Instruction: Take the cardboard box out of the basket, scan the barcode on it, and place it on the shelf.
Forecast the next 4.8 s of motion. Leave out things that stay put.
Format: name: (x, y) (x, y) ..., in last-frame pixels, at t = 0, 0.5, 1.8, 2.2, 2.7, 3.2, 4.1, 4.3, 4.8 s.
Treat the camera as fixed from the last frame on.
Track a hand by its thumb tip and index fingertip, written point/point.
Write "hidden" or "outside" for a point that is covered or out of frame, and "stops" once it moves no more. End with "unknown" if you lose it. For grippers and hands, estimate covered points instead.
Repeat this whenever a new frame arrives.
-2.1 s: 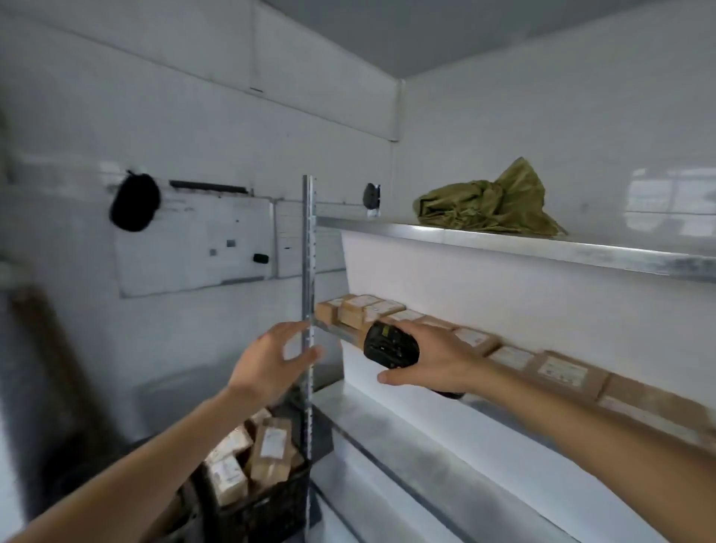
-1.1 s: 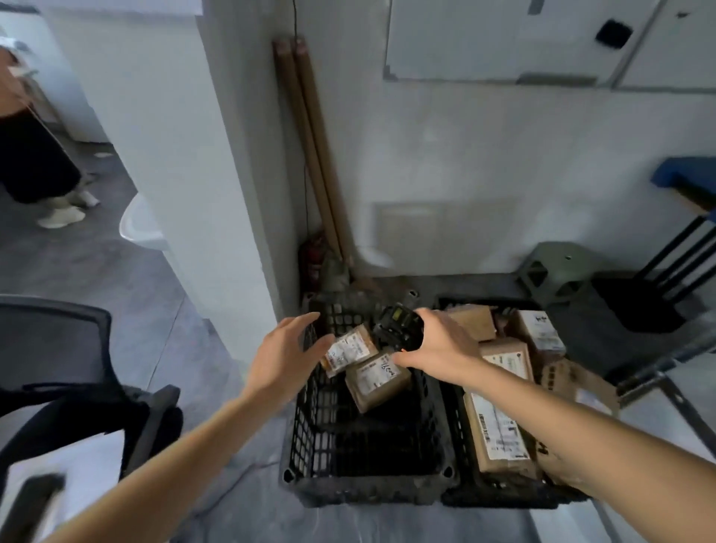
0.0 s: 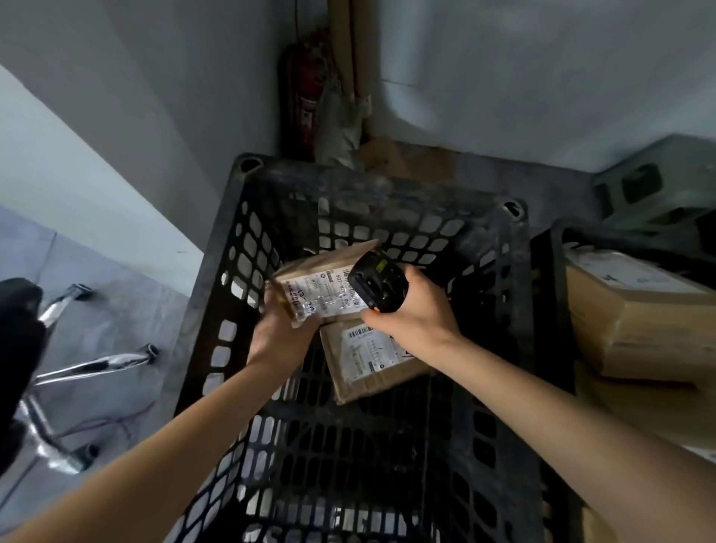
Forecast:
black handheld barcode scanner: (379, 282) (407, 280) hidden hidden hidden hidden hidden hidden hidden
left hand: (314, 312)/(283, 286) (298, 307)/(280, 278) unknown
right hand: (364, 318)/(383, 285) (381, 323)/(401, 291) unknown

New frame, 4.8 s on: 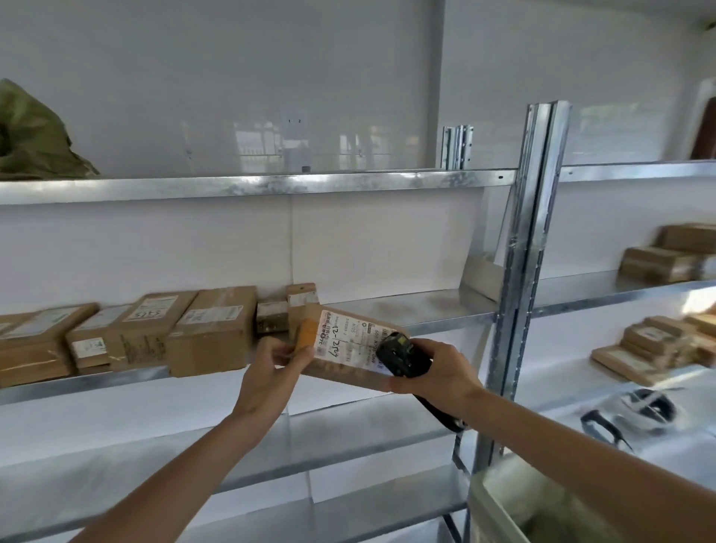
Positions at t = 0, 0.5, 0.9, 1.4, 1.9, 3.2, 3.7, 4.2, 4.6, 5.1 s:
black handheld barcode scanner: (406, 357) (430, 307) (405, 300) (389, 316) (385, 320) (367, 302) (363, 298) (377, 292) (378, 278) (190, 314)
cardboard box with orange tape: (349, 347) (387, 323) (371, 323) (363, 317) (361, 320) (345, 306) (341, 302) (350, 298) (344, 298) (344, 298)
left hand: (313, 346)/(299, 350) (372, 329)/(362, 303) (358, 326)/(344, 316) (362, 320)/(342, 322) (362, 323)/(344, 326) (345, 303)/(334, 302) (341, 299)/(330, 302) (355, 299)/(338, 290) (347, 284)/(325, 284) (81, 339)/(46, 335)
right hand: (383, 381)/(392, 352) (416, 329)/(420, 308) (396, 320)/(401, 303) (378, 335)/(382, 310) (380, 337)/(375, 315) (366, 315)/(361, 303) (362, 312)/(356, 297) (376, 308)/(371, 292) (375, 295)/(370, 277) (180, 353)/(181, 309)

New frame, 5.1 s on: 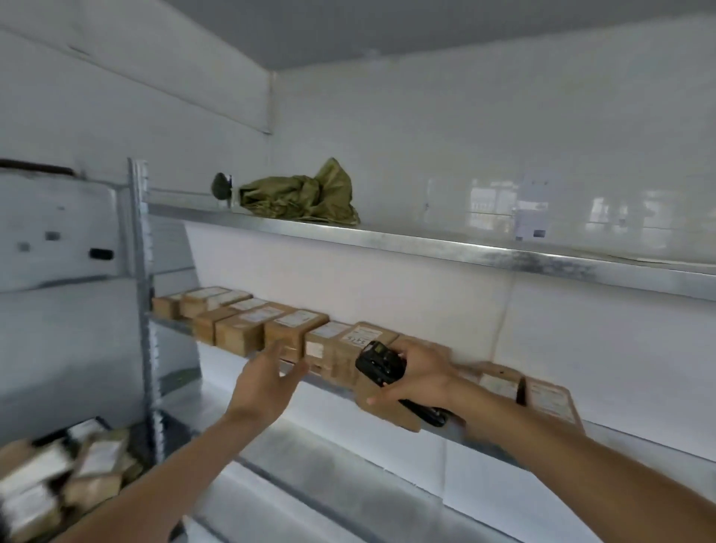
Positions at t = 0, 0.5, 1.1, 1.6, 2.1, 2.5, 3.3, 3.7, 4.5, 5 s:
black handheld barcode scanner: (384, 366) outside outside outside outside outside outside outside outside (1, 411)
left hand: (307, 355)/(291, 342) outside outside outside outside outside outside outside outside outside
right hand: (364, 402)/(379, 357) outside outside outside outside outside outside outside outside outside

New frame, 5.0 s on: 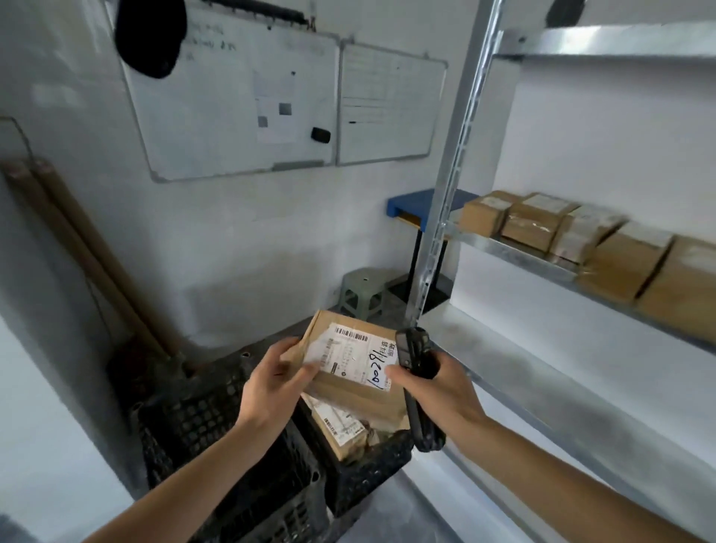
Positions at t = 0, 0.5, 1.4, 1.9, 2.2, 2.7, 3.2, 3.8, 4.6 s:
black handheld barcode scanner: (420, 375) (573, 483) outside hidden hidden hidden hidden hidden hidden
cardboard box marked 100291: (354, 367) (466, 402) outside outside outside outside hidden hidden hidden
left hand: (318, 359)/(305, 344) (425, 385)/(410, 351) outside outside outside outside unknown
right hand: (386, 370)/(398, 363) (526, 475)/(536, 470) outside unknown

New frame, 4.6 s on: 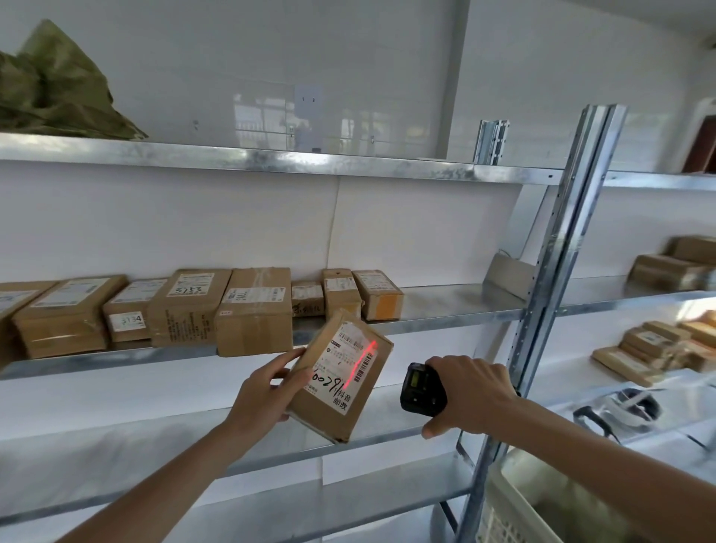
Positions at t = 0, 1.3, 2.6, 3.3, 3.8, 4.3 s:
black handheld barcode scanner: (424, 390) (503, 357) (454, 286) (445, 280) (424, 253) (138, 295)
cardboard box marked 100291: (339, 374) (460, 341) (435, 290) (429, 283) (439, 285) hidden
left hand: (309, 366)/(306, 349) (438, 343)/(432, 331) (429, 293)/(412, 284) (424, 285)/(406, 278) (389, 254)/(369, 243) outside
right hand: (419, 425)/(430, 374) (488, 383)/(485, 334) (455, 300)/(441, 283) (444, 294)/(436, 274) (429, 273)/(419, 253) (135, 334)/(142, 306)

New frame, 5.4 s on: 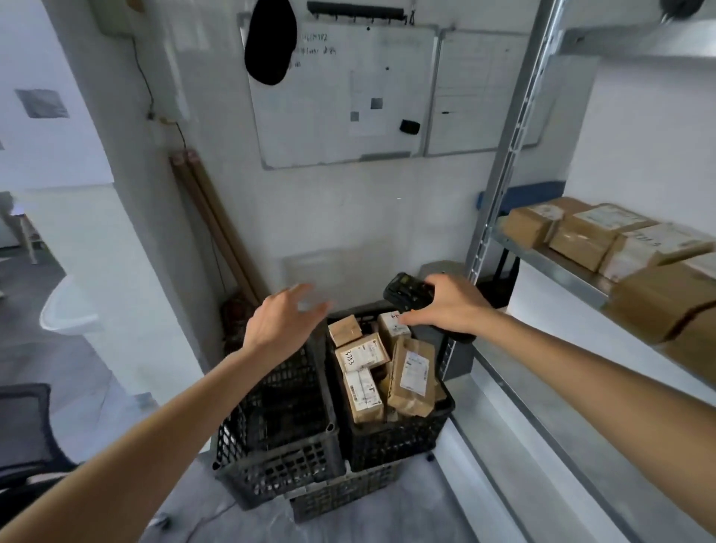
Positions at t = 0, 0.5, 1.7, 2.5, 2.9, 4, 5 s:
black handheld barcode scanner: (411, 294) (438, 284) (436, 359) (493, 290) (584, 348) hidden hidden
long cardboard box with Kasimir print: (413, 376) (413, 376) (418, 361) (463, 282) (532, 320) hidden hidden
left hand: (331, 298)/(316, 281) (396, 276)/(387, 268) (405, 357)/(406, 345) (437, 284)/(436, 276) (492, 330)/(495, 293) unknown
right hand: (396, 321)/(418, 306) (422, 299)/(440, 288) (425, 368)/(434, 362) (468, 299)/(487, 286) (543, 357)/(576, 335) unknown

